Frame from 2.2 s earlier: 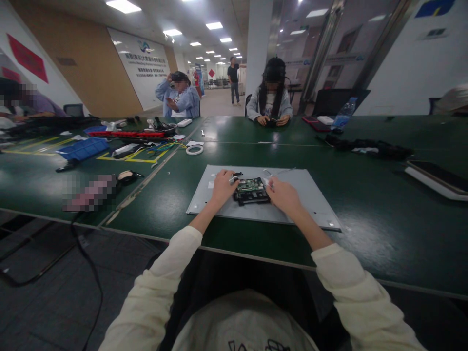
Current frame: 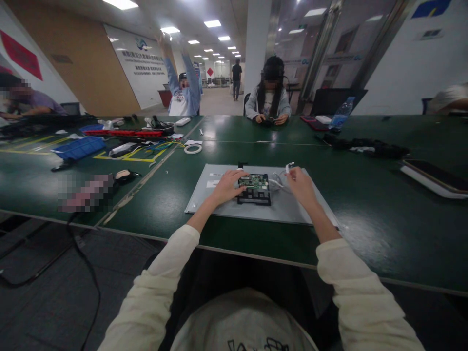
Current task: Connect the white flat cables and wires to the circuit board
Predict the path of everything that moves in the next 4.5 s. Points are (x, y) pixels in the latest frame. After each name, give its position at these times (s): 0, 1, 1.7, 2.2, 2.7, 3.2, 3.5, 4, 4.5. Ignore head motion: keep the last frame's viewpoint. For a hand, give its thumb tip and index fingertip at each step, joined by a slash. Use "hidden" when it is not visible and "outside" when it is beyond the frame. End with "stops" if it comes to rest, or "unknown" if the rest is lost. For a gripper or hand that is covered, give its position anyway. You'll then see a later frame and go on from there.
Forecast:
white flat ribbon cable: (289, 167) (288, 166) (256, 178) (251, 185) (246, 187) (240, 187) (240, 193) stops
left hand: (244, 188)/(249, 175) (230, 175)/(230, 171) (235, 174)/(235, 169) (244, 178)/(242, 181) (241, 183)/(237, 190) (237, 183)/(236, 185) (238, 184)/(236, 186) stops
right hand: (288, 175)/(287, 174) (286, 174)/(286, 173) (266, 185)/(264, 185) (262, 190)/(258, 186) (258, 191)/(254, 190) (253, 199)/(248, 198) (248, 207)/(241, 209) stops

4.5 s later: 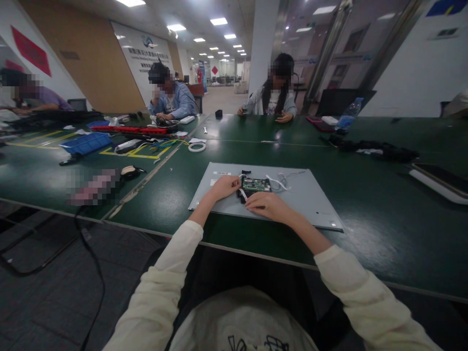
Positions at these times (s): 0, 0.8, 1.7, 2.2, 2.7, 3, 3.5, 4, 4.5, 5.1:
left hand: (240, 186)/(240, 188) (239, 186)/(238, 187) (238, 187)/(238, 187) (247, 176)/(249, 177) (272, 193)/(276, 190) stops
right hand: (251, 210)/(245, 211) (251, 210)/(249, 212) (286, 189)/(281, 181) (291, 191)/(289, 190) (290, 191)/(289, 189) (288, 190)/(286, 191) (283, 200)/(281, 202) (281, 195)/(278, 196) (280, 197)/(273, 187) (275, 198)/(271, 182)

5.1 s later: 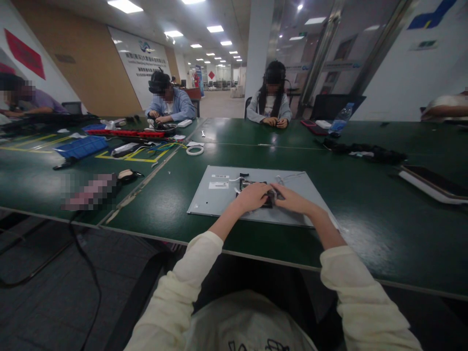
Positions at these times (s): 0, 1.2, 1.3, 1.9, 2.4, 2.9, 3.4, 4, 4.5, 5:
white flat ribbon cable: (234, 179) (236, 176) (236, 174) (239, 169) (244, 169) (262, 150) (252, 162) (246, 169) (245, 176) (242, 172)
left hand: (267, 196)/(273, 190) (235, 174)/(229, 181) (236, 175)/(231, 180) (240, 166)/(236, 170) (245, 163)/(242, 167) (254, 143)/(249, 149) (246, 157)/(242, 163) (238, 165)/(238, 163) (246, 175)/(245, 179) (239, 172)/(238, 177)
right hand: (273, 200)/(269, 184) (245, 185)/(244, 175) (245, 185)/(245, 174) (245, 185)/(245, 173) (245, 187)/(246, 173) (251, 181)/(250, 167) (260, 166)/(255, 171) (255, 173)/(254, 177) (250, 176)/(250, 179) (246, 172)/(247, 175)

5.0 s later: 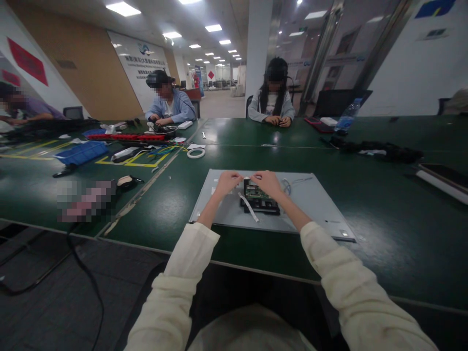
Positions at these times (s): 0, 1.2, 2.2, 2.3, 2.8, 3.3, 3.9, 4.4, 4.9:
left hand: (243, 177)/(242, 182) (241, 179)/(237, 182) (239, 179)/(236, 182) (239, 180)/(235, 182) (241, 182)/(236, 182) (236, 181)/(239, 180) stops
right hand: (251, 177)/(252, 180) (255, 179)/(254, 184) (255, 180)/(256, 183) (255, 180)/(256, 182) (257, 182)/(261, 183) (258, 181)/(252, 183) (272, 196)/(257, 194) unknown

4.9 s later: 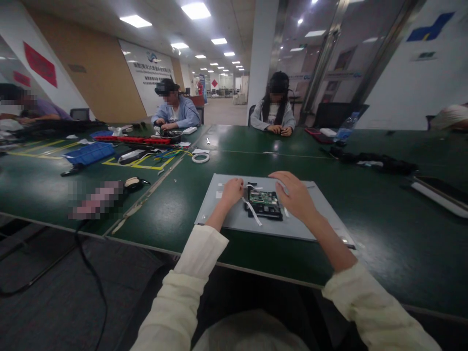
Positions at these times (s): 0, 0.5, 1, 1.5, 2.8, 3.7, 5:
thin-framed eyeglasses: hidden hidden hidden (278, 279) (127, 200) (132, 199) (132, 199)
left hand: (240, 188)/(243, 187) (240, 181)/(244, 177) unknown

